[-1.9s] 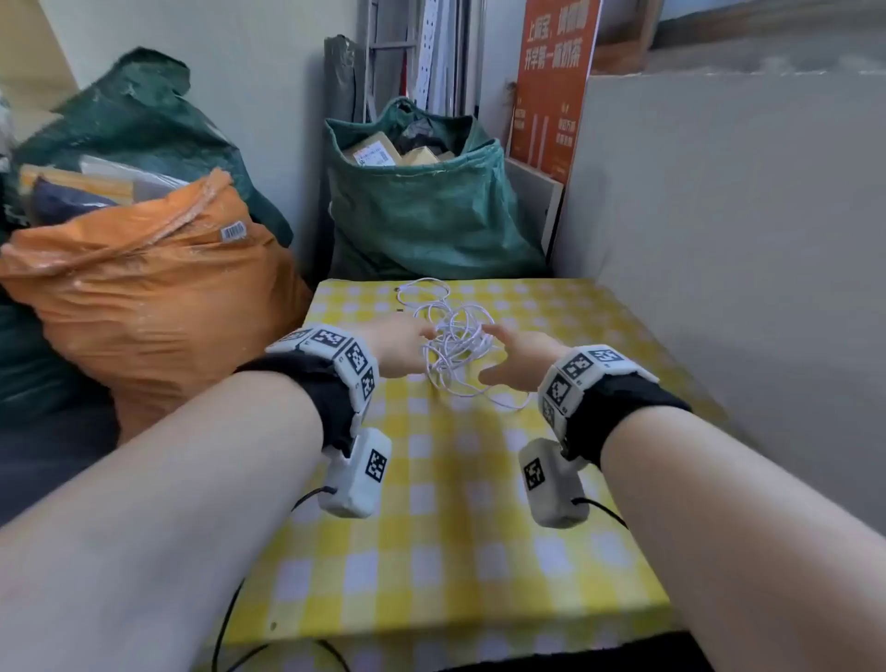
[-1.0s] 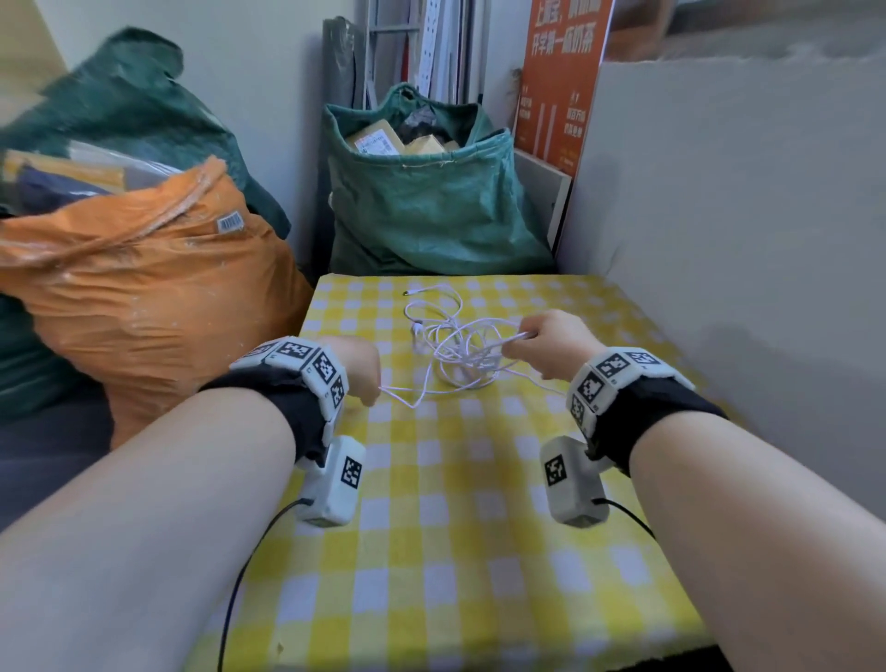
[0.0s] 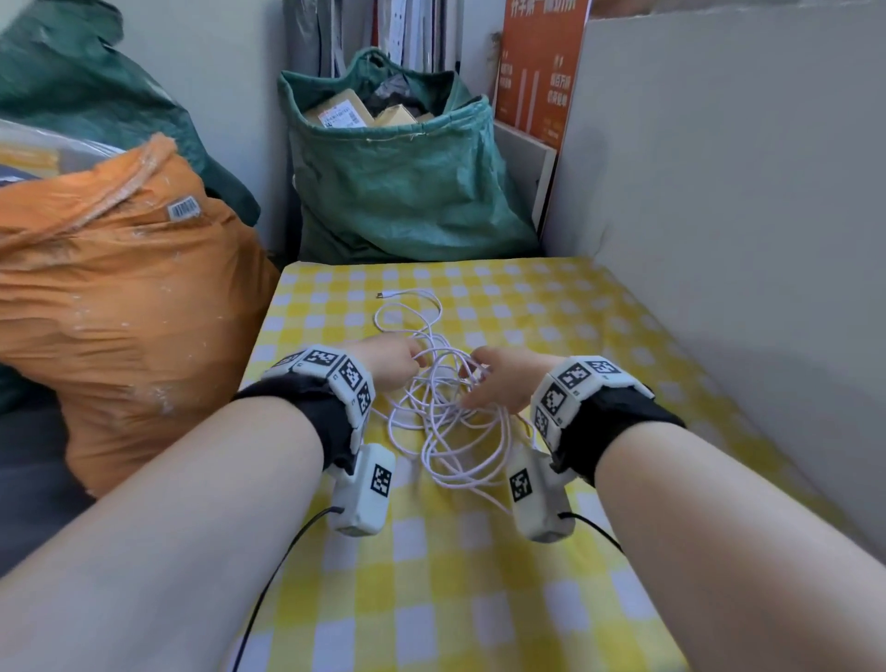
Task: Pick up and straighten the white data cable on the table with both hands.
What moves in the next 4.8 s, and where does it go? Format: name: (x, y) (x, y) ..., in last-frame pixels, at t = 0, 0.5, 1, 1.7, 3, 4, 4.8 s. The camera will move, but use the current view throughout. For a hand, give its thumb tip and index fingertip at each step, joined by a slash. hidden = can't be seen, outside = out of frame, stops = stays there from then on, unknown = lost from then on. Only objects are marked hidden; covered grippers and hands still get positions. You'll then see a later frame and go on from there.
white data cable: (446, 407) (445, 411) (447, 373) (440, 362) (414, 388) (416, 394) (436, 388)
left hand: (412, 363)/(422, 366) (399, 382)/(395, 389) (405, 371)/(399, 380) (363, 254)/(373, 270) (371, 219)/(392, 230) (444, 326)/(436, 338) (368, 262)/(362, 236)
right hand: (458, 403)/(466, 375) (471, 421)/(486, 394) (485, 350)/(487, 347) (481, 362)/(477, 348) (439, 410)/(442, 380) (453, 346)/(451, 339) (546, 227)/(534, 294)

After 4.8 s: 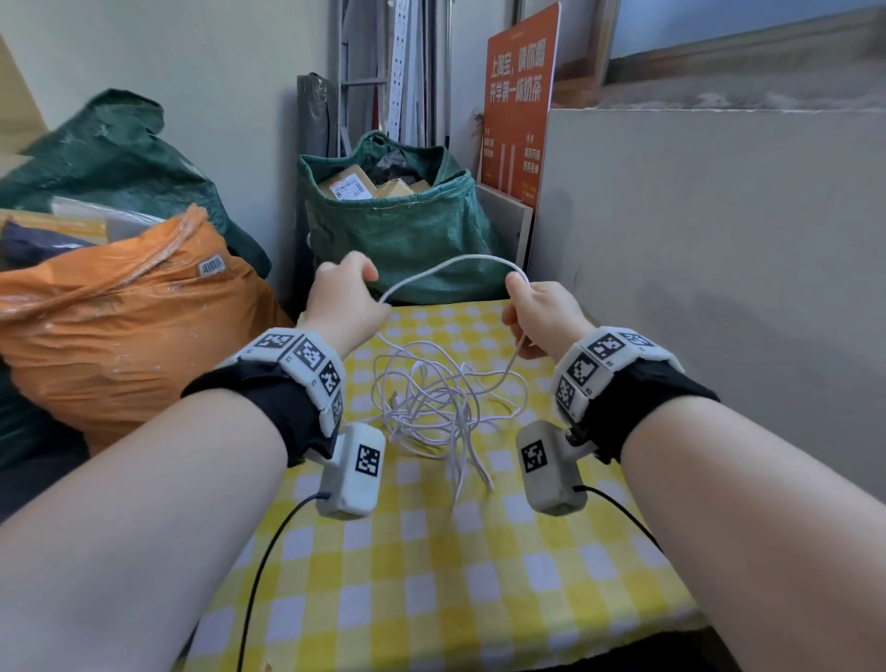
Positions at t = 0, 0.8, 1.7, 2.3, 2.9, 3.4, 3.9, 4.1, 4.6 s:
white data cable: (432, 396) (419, 400) (426, 396) (449, 389) (482, 413) (441, 426) (437, 412) (414, 412) (387, 413)
left hand: (378, 302)/(373, 283) (417, 241)/(420, 258) (338, 223)/(345, 251) (436, 275)/(423, 244) (482, 415)/(487, 393) (430, 394)/(452, 407) (462, 364)/(452, 379) (433, 363)/(416, 380) (407, 362)/(397, 378)
right hand: (510, 272)/(504, 321) (560, 238)/(531, 240) (535, 239)/(527, 288) (540, 309)/(529, 326) (583, 420)/(596, 415) (476, 420)/(467, 422) (478, 322)/(488, 338) (530, 294)/(540, 315) (569, 315)/(569, 326)

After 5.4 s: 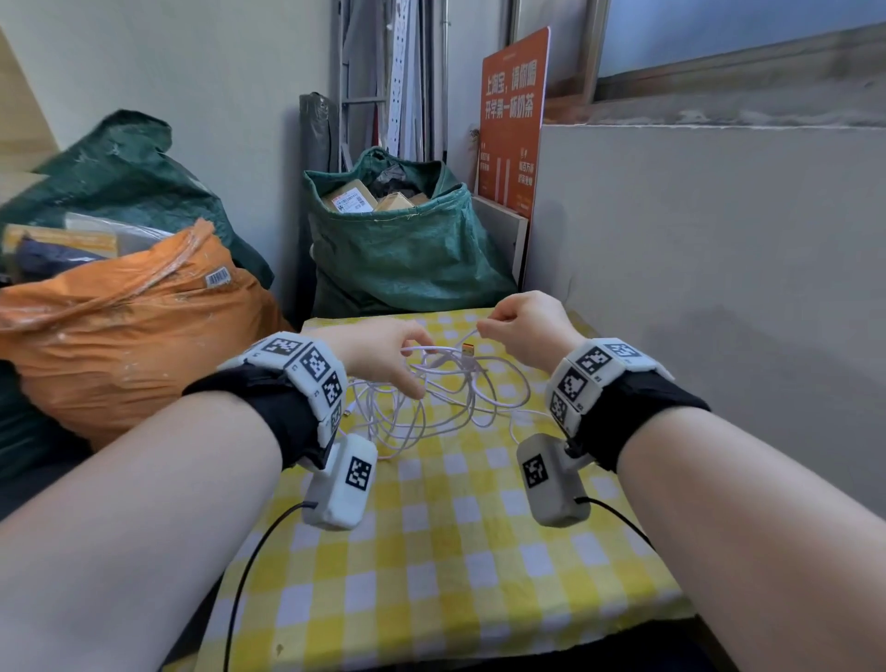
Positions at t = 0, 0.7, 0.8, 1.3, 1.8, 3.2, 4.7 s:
white data cable: (440, 389) (432, 422) (434, 427) (439, 435) (439, 439) (435, 429) (422, 421)
left hand: (425, 391)/(432, 355) (418, 409)/(424, 391) (420, 421)/(429, 405) (432, 417)/(436, 410) (422, 426)/(434, 416) (421, 397)/(418, 409) (432, 327)/(439, 322)
right hand: (478, 317)/(488, 334) (464, 387)/(468, 387) (467, 400)/(470, 400) (489, 406)/(489, 403) (487, 418)/(476, 421) (459, 394)/(454, 388) (417, 325)/(423, 355)

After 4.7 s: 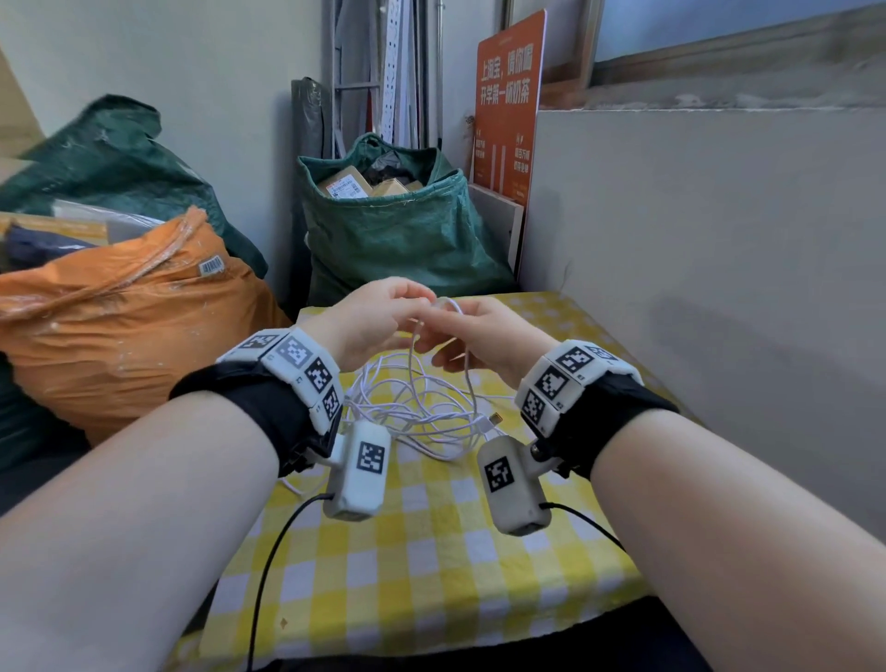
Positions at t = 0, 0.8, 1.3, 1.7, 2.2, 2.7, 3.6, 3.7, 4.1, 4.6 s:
white data cable: (422, 402) (420, 388) (432, 397) (399, 403) (417, 413) (410, 418) (410, 431) (408, 431) (401, 432) (400, 424)
left hand: (430, 309)/(438, 304) (440, 295)/(453, 306) (403, 405)/(425, 373) (353, 392)/(361, 380) (434, 413)/(449, 398) (432, 447)/(449, 395) (434, 420)/(428, 378) (435, 414)/(435, 381) (426, 395)/(424, 391) (436, 276)/(441, 300)
right hand: (416, 306)/(423, 335) (424, 354)/(431, 362) (455, 310)/(447, 328) (504, 341)/(500, 355) (520, 328)/(570, 282) (442, 405)/(462, 412) (501, 373)/(503, 390) (465, 387)/(473, 404) (491, 287)/(482, 303) (456, 326)/(467, 305)

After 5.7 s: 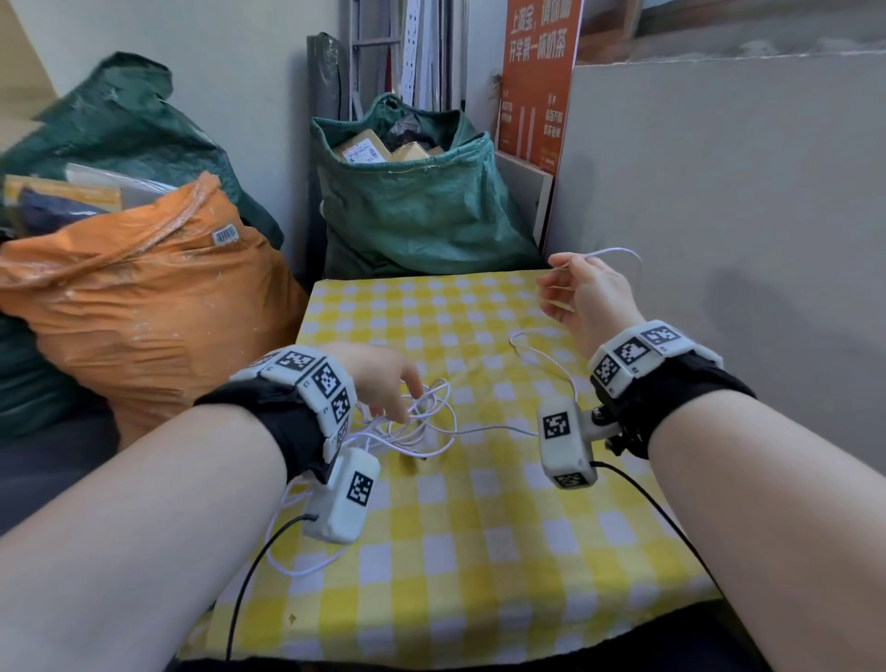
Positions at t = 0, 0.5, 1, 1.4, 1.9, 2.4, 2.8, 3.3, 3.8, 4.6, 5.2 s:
white data cable: (408, 423) (404, 402) (400, 402) (405, 387) (387, 358) (424, 372) (406, 381) (439, 377) (498, 367) (438, 380) (446, 407)
left hand: (409, 421)/(421, 399) (375, 373)/(404, 356) (374, 367)/(417, 337) (447, 330)/(431, 356) (391, 313)/(381, 324) (454, 293)/(439, 298) (384, 295)/(397, 313) (463, 273)/(443, 293) (408, 281)/(402, 287) (344, 278)/(357, 288) (492, 320)/(491, 341)
right hand: (568, 264)/(550, 264) (616, 305)/(627, 307) (450, 392)/(462, 406) (482, 278)/(478, 296) (606, 292)/(597, 306) (462, 278)/(480, 306) (528, 241)/(539, 273) (467, 262)/(455, 261) (537, 220)/(536, 245) (602, 217)/(587, 237) (649, 173)/(629, 201)

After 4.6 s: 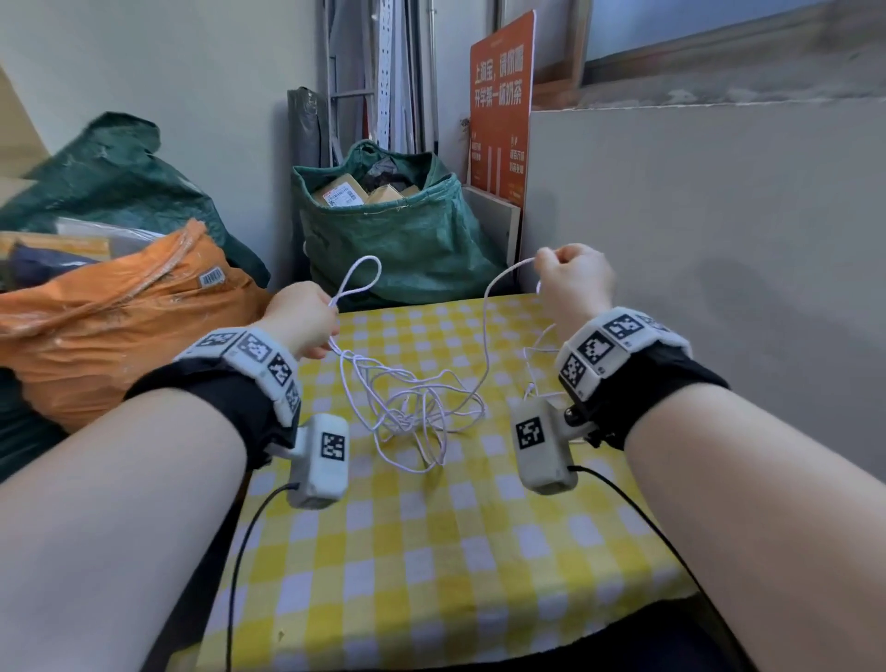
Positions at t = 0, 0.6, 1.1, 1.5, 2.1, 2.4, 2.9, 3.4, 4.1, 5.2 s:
white data cable: (413, 402) (418, 425) (416, 428) (411, 415) (397, 394) (406, 403) (364, 387) (411, 391) (453, 385) (370, 360)
left hand: (322, 313)/(334, 321) (458, 344)/(456, 362) (453, 339)/(456, 360) (438, 334)/(434, 354) (413, 327)/(413, 352) (438, 334)/(429, 360) (371, 340)/(366, 347) (425, 348)/(429, 345) (435, 359)/(433, 373) (296, 333)/(290, 332)
right hand: (547, 248)/(536, 266) (579, 210)/(565, 234) (527, 308)/(514, 251) (474, 302)/(479, 313) (527, 315)/(512, 295) (433, 337)/(435, 340) (530, 292)/(532, 315) (442, 333)/(446, 345) (462, 320)/(462, 341) (544, 293)/(537, 318)

